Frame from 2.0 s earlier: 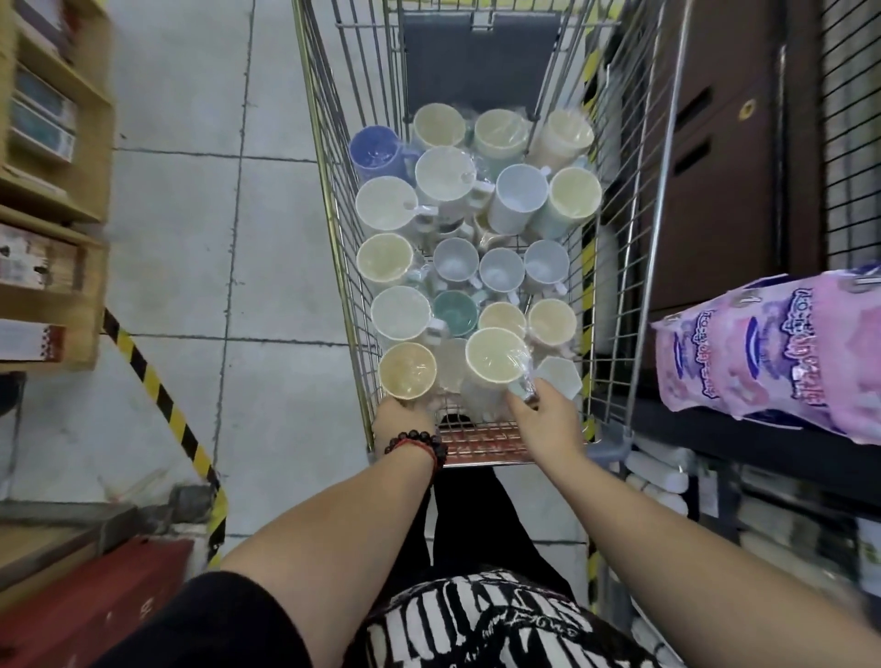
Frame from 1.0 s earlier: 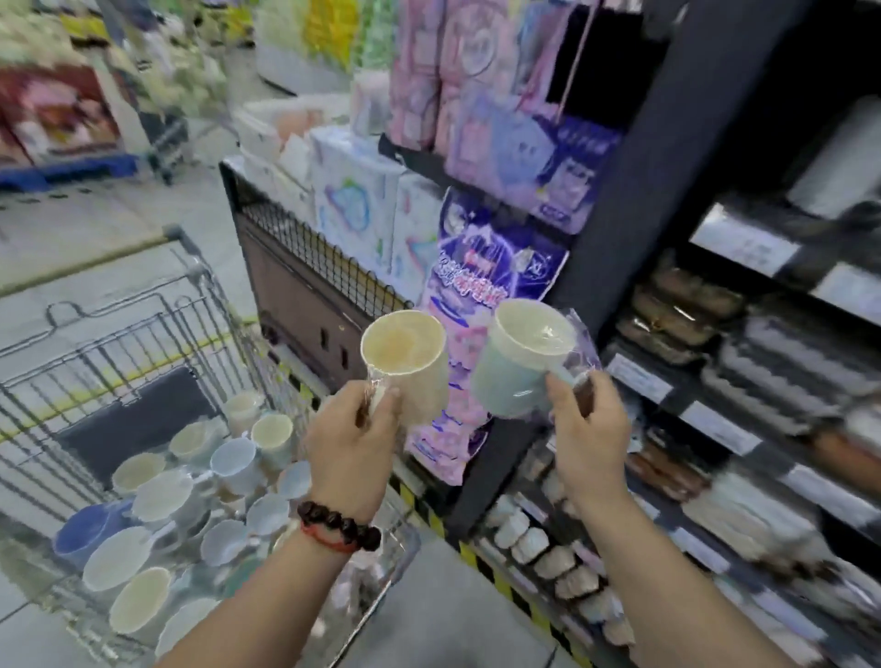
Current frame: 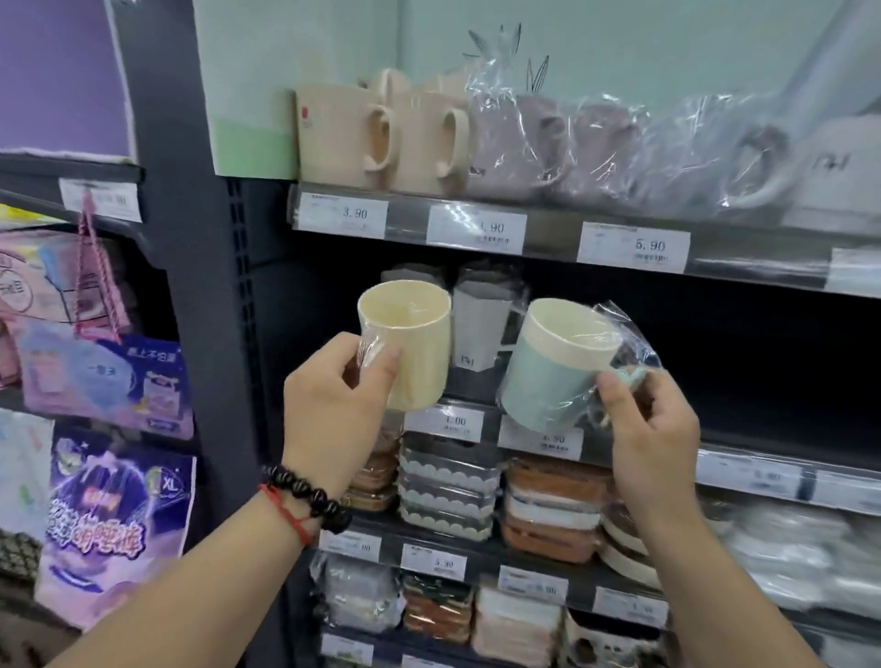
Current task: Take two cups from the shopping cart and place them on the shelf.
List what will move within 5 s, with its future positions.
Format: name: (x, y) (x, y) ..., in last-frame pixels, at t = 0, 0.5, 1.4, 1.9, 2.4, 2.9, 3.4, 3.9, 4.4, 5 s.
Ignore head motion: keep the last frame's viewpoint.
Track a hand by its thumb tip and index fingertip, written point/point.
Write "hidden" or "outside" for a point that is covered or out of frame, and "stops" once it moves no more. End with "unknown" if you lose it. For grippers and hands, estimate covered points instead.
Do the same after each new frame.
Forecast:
cream mug with rabbit print: (406, 344) (500, 333) (640, 350) (633, 337) (677, 324) (665, 333) (636, 326) (619, 304) (616, 304) (609, 309)
green mug with cream rim: (557, 366) (619, 346) (562, 303) (542, 294) (559, 293) stops
left hand: (389, 345)/(373, 381) (489, 344)/(471, 375) (515, 337)/(504, 360) (533, 337)/(518, 354) (587, 330)/(580, 343) (656, 402)/(645, 384) (610, 432)/(587, 393) (610, 432)/(579, 418) (616, 433)/(582, 419) (619, 427)/(588, 389)
right hand: (603, 371)/(605, 395) (671, 348)/(673, 372) (578, 295)/(578, 286) (561, 284)/(565, 281) (612, 314)/(611, 315) (640, 347)/(658, 335) (665, 323)/(668, 330) (638, 293)/(645, 295) (597, 311)/(621, 279) (574, 298)/(586, 258)

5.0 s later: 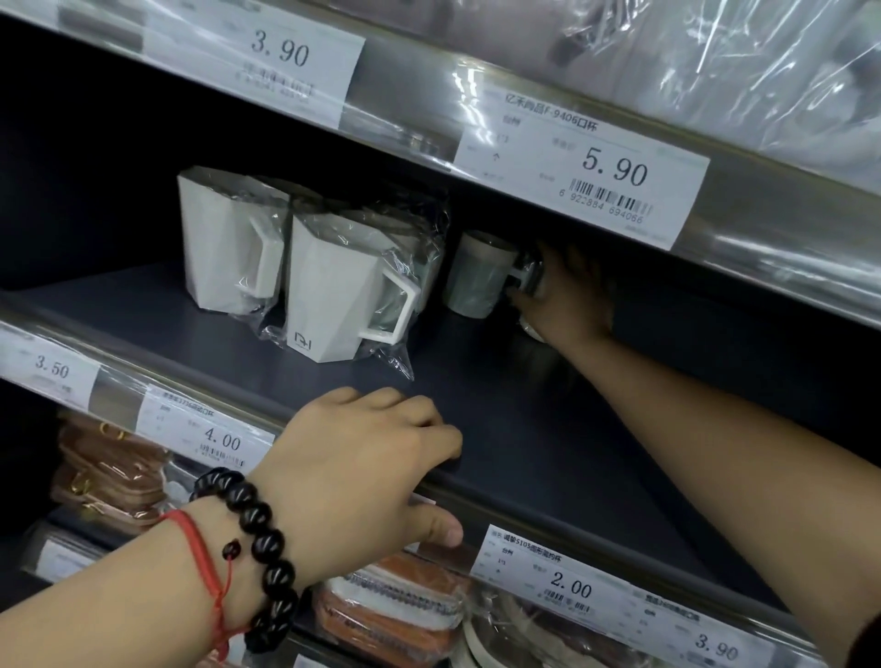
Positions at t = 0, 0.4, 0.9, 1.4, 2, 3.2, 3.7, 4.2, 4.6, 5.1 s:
cream mug with rabbit print: (534, 306) (573, 295) (543, 305) (547, 303) (561, 298) stops
left hand: (486, 522)/(470, 432) (482, 516)/(476, 423) (486, 517)/(475, 423) (482, 512)/(475, 420) outside/(64, 430) unknown
right hand: (514, 289)/(543, 237) (477, 290)/(487, 230) (527, 278)/(547, 263) (534, 301)/(546, 261) (201, 474)/(227, 421) unknown

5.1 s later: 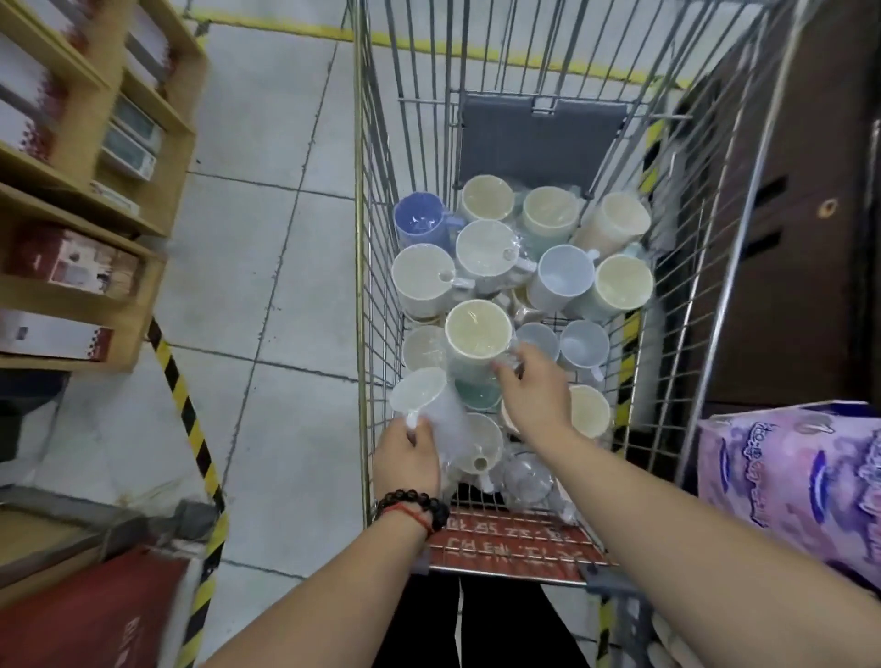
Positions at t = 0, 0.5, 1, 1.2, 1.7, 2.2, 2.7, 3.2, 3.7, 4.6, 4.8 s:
tall white mug: (429, 406) (617, 440) hidden hidden hidden hidden hidden hidden hidden hidden hidden
green mug with cream rim: (479, 340) (804, 495) hidden hidden hidden hidden hidden hidden hidden hidden hidden
left hand: (419, 413)/(423, 442) (569, 468)/(541, 468) unknown
right hand: (498, 358)/(501, 358) (796, 535)/(806, 554) unknown

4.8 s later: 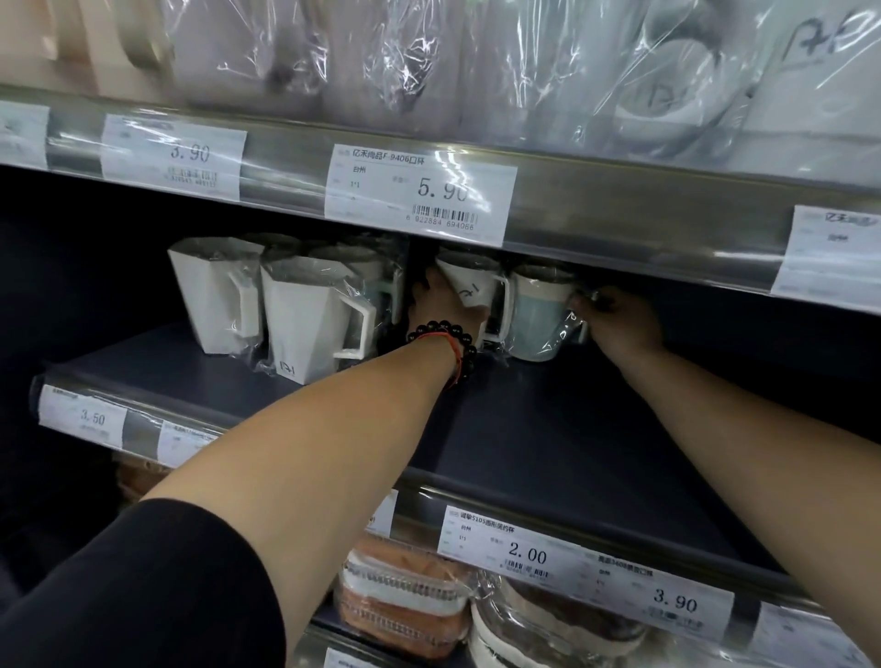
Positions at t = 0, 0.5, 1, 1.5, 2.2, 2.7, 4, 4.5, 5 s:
left hand: (488, 309)/(424, 261) (478, 325)/(433, 295) (483, 332)/(435, 302) (483, 373)/(464, 345) outside unknown
right hand: (570, 298)/(579, 308) (551, 336)/(560, 320) (554, 337)/(570, 323) (536, 393)/(529, 369) outside unknown

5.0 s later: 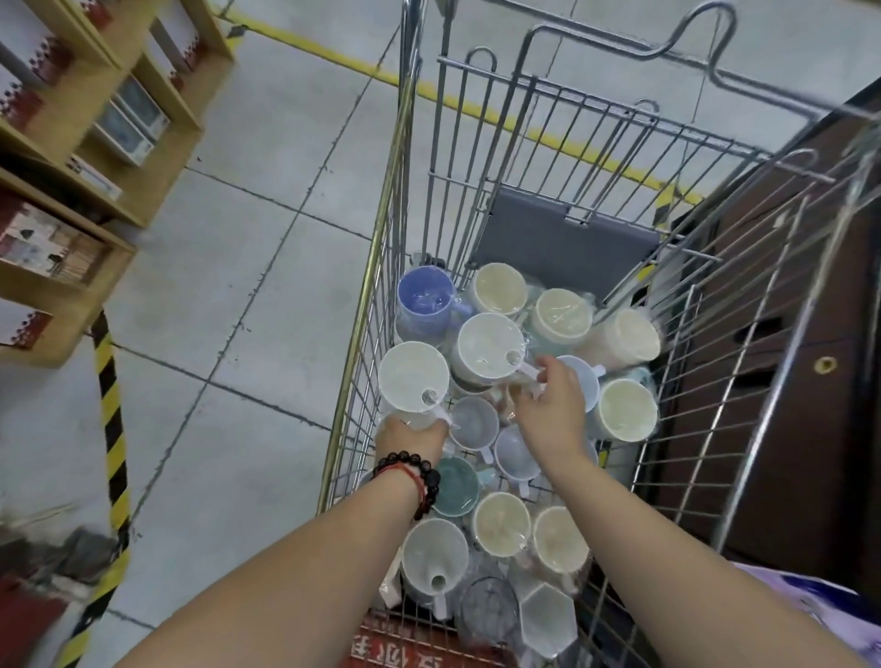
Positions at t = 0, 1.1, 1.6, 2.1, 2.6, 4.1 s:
wide white mug: (414, 380) (442, 389) hidden hidden hidden hidden
wide white mug: (490, 350) (549, 384) hidden hidden hidden hidden
left hand: (443, 420)/(427, 428) (442, 432)/(439, 464) unknown
right hand: (526, 388)/(532, 361) (602, 424)/(602, 424) unknown

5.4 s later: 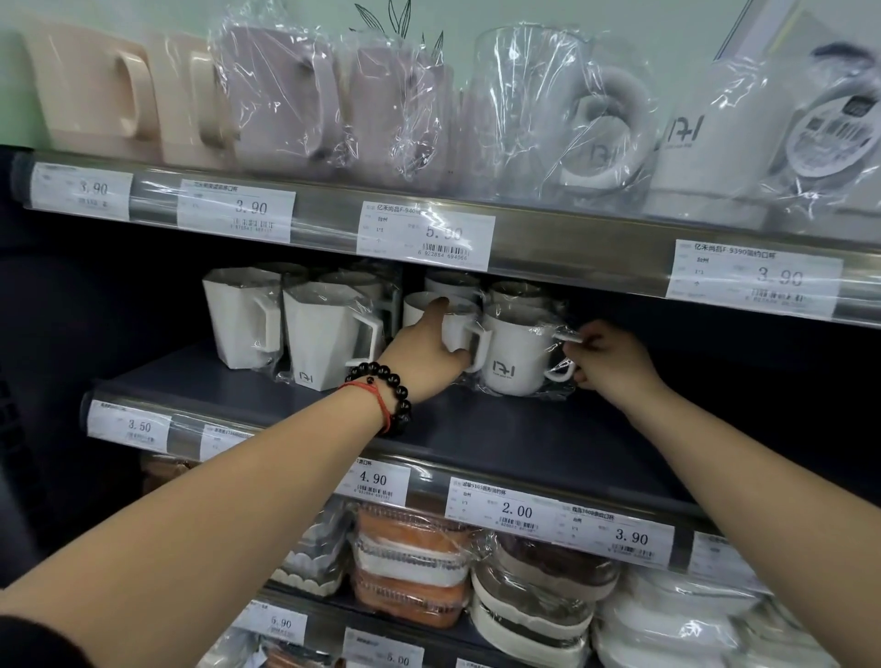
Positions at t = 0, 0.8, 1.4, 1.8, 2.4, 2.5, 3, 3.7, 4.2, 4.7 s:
wide white mug: (520, 348) (503, 360) (503, 360) hidden hidden hidden hidden hidden hidden hidden
left hand: (460, 349)/(448, 298) (386, 430)/(386, 392) outside unknown
right hand: (563, 350)/(569, 348) (455, 429)/(449, 403) outside outside unknown

